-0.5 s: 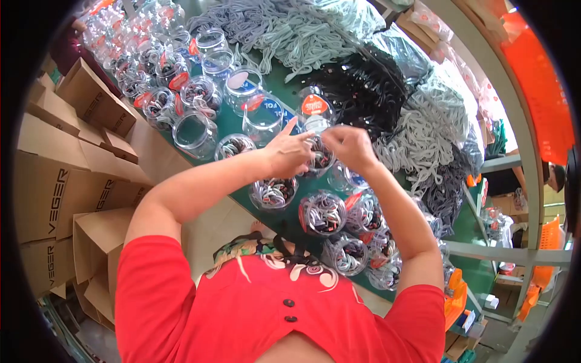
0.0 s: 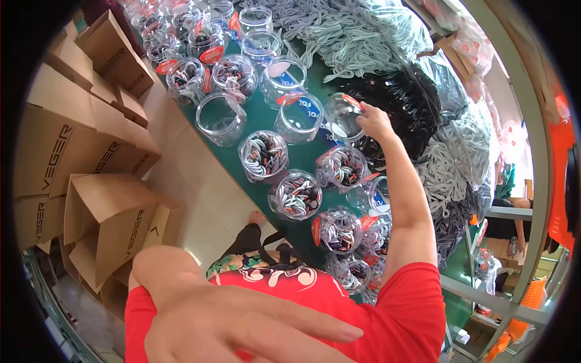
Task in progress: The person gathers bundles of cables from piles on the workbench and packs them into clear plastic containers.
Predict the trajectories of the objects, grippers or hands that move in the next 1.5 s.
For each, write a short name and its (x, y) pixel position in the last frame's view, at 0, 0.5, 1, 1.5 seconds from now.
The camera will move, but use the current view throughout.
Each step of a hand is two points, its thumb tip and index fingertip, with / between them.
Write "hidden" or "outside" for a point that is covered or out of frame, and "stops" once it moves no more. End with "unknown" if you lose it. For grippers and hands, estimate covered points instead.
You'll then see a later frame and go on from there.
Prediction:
right hand: (356, 120)/(361, 107) (365, 126)/(364, 137) (391, 123)/(390, 132) (432, 252)/(430, 250)

